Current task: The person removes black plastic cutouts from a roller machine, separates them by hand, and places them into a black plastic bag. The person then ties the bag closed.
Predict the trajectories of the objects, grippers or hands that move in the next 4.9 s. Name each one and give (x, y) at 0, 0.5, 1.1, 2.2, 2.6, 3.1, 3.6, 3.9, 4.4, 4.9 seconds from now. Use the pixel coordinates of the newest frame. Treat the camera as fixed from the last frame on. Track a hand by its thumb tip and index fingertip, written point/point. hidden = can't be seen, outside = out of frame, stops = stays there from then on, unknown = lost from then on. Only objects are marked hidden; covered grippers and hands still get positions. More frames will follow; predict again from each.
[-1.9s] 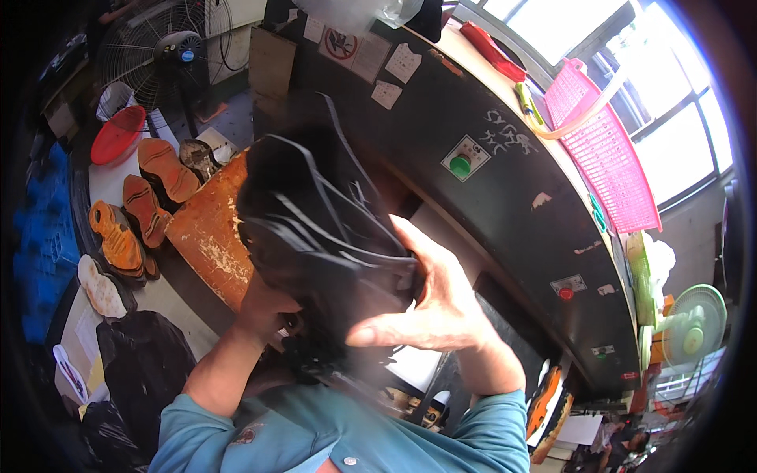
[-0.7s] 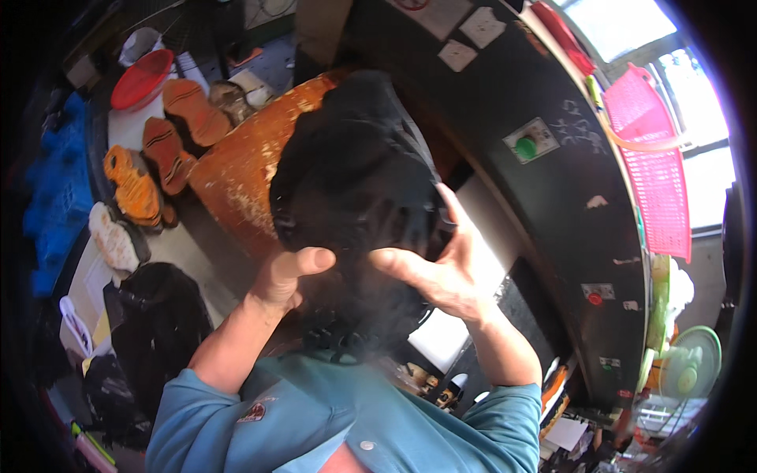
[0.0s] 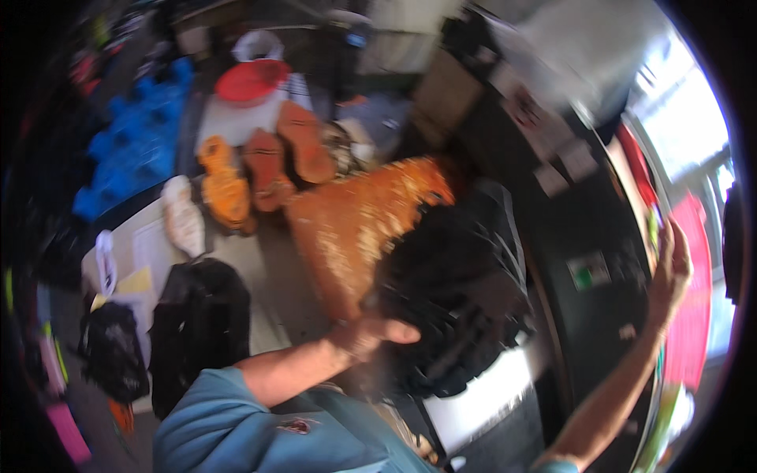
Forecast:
bunch of black plastic cutouts: (452, 296) (424, 303) (324, 362) outside outside outside outside outside outside outside
green air blow gun: (654, 225) (660, 237) (582, 368) outside outside outside outside outside outside outside
left hand: (405, 328)/(428, 292) (388, 359)/(412, 302) (289, 421)/(318, 366) outside outside outside outside outside outside outside
right hand: (658, 220)/(658, 213) (657, 244)/(664, 243) (564, 371)/(587, 344) outside outside outside outside outside outside outside

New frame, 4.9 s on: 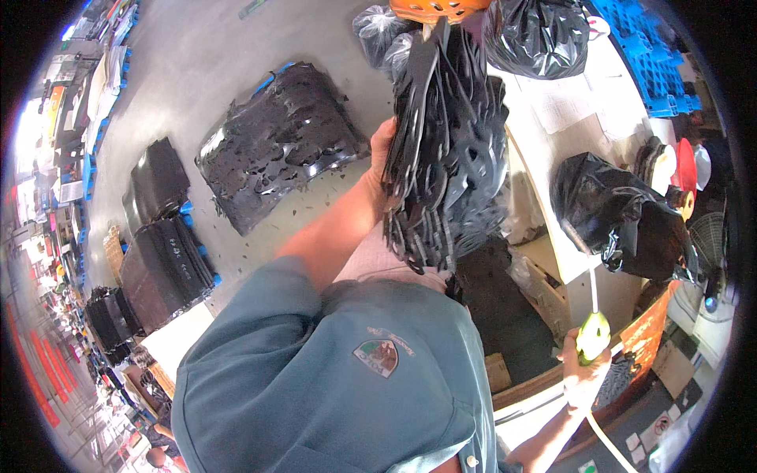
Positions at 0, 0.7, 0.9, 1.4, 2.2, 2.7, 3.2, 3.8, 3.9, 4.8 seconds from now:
bunch of black plastic cutouts: (444, 148) (438, 126) (444, 124) (426, 212) (429, 277) (388, 213) (423, 155) (418, 180) (416, 197) (426, 260)
green air blow gun: (593, 336) (574, 322) (581, 319) (619, 311) (589, 338) (554, 330) (541, 346) (584, 324) (584, 322) (581, 317)
left hand: (388, 111)/(438, 118) (394, 91)/(428, 94) (401, 95)/(432, 103) (378, 219)/(420, 196) (379, 292)/(443, 258) (341, 210)/(381, 198) (387, 165)/(416, 142) (367, 171)/(406, 152) (361, 180)/(405, 167) (382, 247)/(419, 242)
right hand: (573, 337)/(571, 338) (555, 327)/(555, 331) (563, 323)/(562, 327) (596, 322)/(597, 319) (576, 373)/(579, 355) (535, 356)/(543, 348) (542, 340)/(549, 337) (572, 333)/(572, 324) (575, 337)/(579, 325) (584, 329)/(577, 313)

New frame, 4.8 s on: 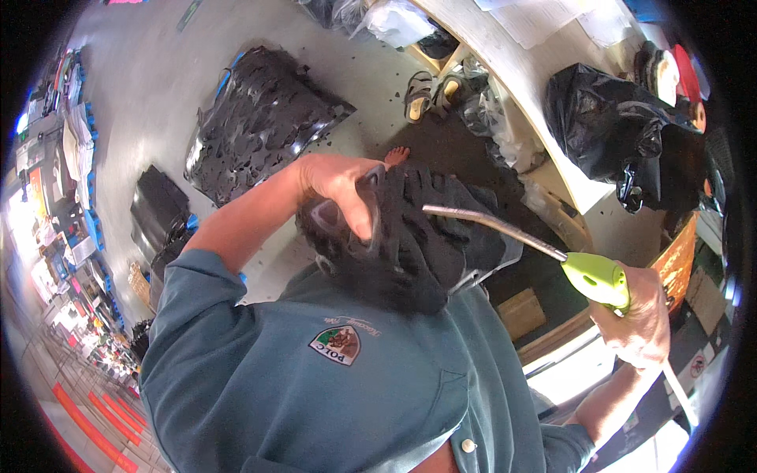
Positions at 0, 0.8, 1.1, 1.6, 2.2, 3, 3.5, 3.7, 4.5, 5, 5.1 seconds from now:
bunch of black plastic cutouts: (408, 236) (328, 19) (347, 26) (368, 41) (373, 60) (397, 110) (409, 121) (433, 134) (555, 188) (554, 176) (565, 182)
green air blow gun: (596, 279) (543, 252) (551, 241) (551, 240) (591, 242) (568, 260) (580, 257) (563, 257) (612, 257) stops
left hand: (353, 236)/(400, 216) (312, 41)/(341, 7) (327, 43)/(351, 10) (326, 63)/(350, 27) (316, 74)/(342, 38) (305, 103)/(336, 65) (338, 107)/(369, 75) (380, 121)/(413, 96) (499, 207)/(530, 157) (534, 202)/(546, 110) (558, 211)/(568, 113)
right hand: (600, 294)/(592, 275) (539, 285)/(538, 275) (539, 285)/(538, 263) (554, 273)/(556, 258) (575, 265)/(583, 261) (568, 280)/(569, 262) (569, 274)/(574, 272) (563, 277)/(575, 262) (535, 260)/(576, 188) (497, 266)/(531, 190) (505, 262)/(537, 191)

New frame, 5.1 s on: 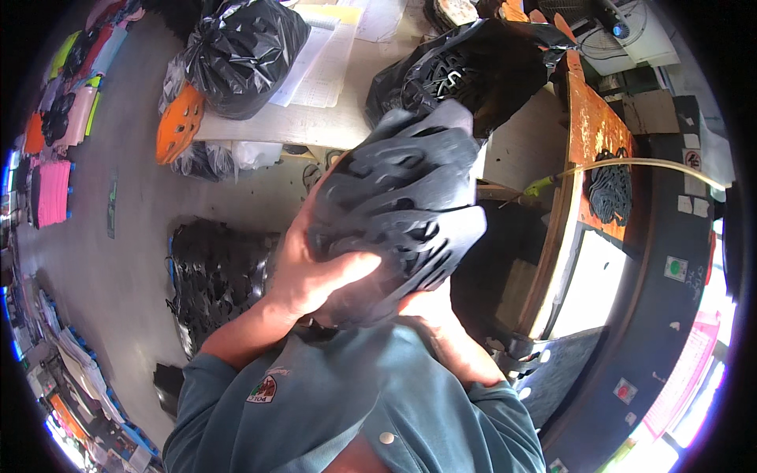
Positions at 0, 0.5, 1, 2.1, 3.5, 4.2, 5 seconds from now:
bunch of black plastic cutouts: (396, 213) (496, 177) (471, 122) (478, 82) (457, 127) (454, 88) (457, 104)
black plastic bag: (467, 73) (467, 73) (495, 61) (419, 94) (452, 58) (425, 74) (456, 55)
left hand: (377, 258)/(354, 164) (511, 110)/(476, 70) (413, 98)/(397, 93) (392, 126)/(411, 117) (413, 80)/(426, 64) (445, 155)/(449, 152) (433, 89)/(457, 75)
right hand: (397, 307)/(403, 224) (544, 190)/(510, 154) (508, 106)/(495, 111) (532, 76)/(514, 59) (480, 85)/(470, 91) (478, 64)/(473, 64) (481, 117)/(480, 119)

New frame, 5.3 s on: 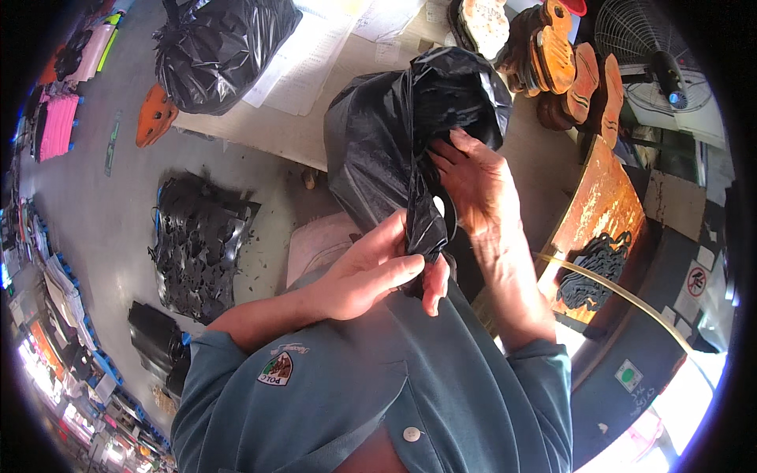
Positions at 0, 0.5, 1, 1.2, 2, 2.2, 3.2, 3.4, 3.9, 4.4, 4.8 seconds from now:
bunch of black plastic cutouts: (450, 112) (443, 125) (434, 132) (434, 132) (465, 108) hidden hidden hidden hidden hidden hidden
black plastic bag: (396, 136) (397, 128) (401, 124) (410, 126) (449, 115) (436, 96) (396, 92) (399, 82) stops
bunch of black plastic cutouts: (593, 272) (593, 272) (593, 272) (593, 272) (593, 272) (593, 272) (593, 272) (593, 272) (593, 272) (638, 293) (649, 312)
left hand: (418, 257)/(442, 234) (396, 251)/(426, 221) (347, 231)/(380, 215) (358, 227)/(393, 204) (320, 192)/(363, 161) (207, 168)/(260, 117) (299, 176)/(324, 156) (417, 234)/(430, 233) (566, 261)/(585, 220) (577, 263)/(571, 243) (574, 282)/(577, 270)
right hand: (454, 135)/(444, 128) (435, 182)/(438, 142) (453, 184)/(468, 135) (452, 171)/(440, 145) (612, 78)/(600, 78) (635, 45)/(631, 53) (503, 193)/(526, 169) (522, 257)/(528, 250) (553, 275)/(579, 273) (556, 277)/(592, 275) (579, 288)/(613, 259)

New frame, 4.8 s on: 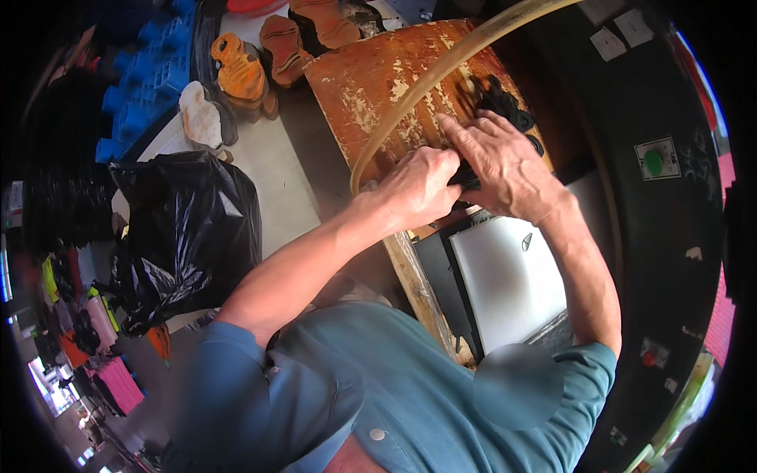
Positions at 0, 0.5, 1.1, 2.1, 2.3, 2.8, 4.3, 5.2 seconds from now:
green air blow gun: hidden hidden hidden (382, 274) (395, 270) (279, 332) (274, 375) (239, 389)
bunch of black plastic cutouts: (491, 130) (356, 262) (184, 342) (195, 426) (202, 442) (221, 441) (220, 429) (221, 452)
left hand: (452, 190)/(447, 175) (402, 291)/(410, 197) (258, 338)/(270, 281) (215, 428)/(193, 420) (215, 432)/(205, 428) (224, 427)/(220, 424) (217, 432)/(210, 419) (241, 427)/(214, 414)
right hand: (469, 186)/(448, 124) (406, 268)/(436, 206) (237, 350)/(223, 214) (383, 261)/(396, 221) (412, 272)/(425, 227) (316, 320)/(300, 313) (301, 367)/(290, 355) (271, 381)/(258, 361)

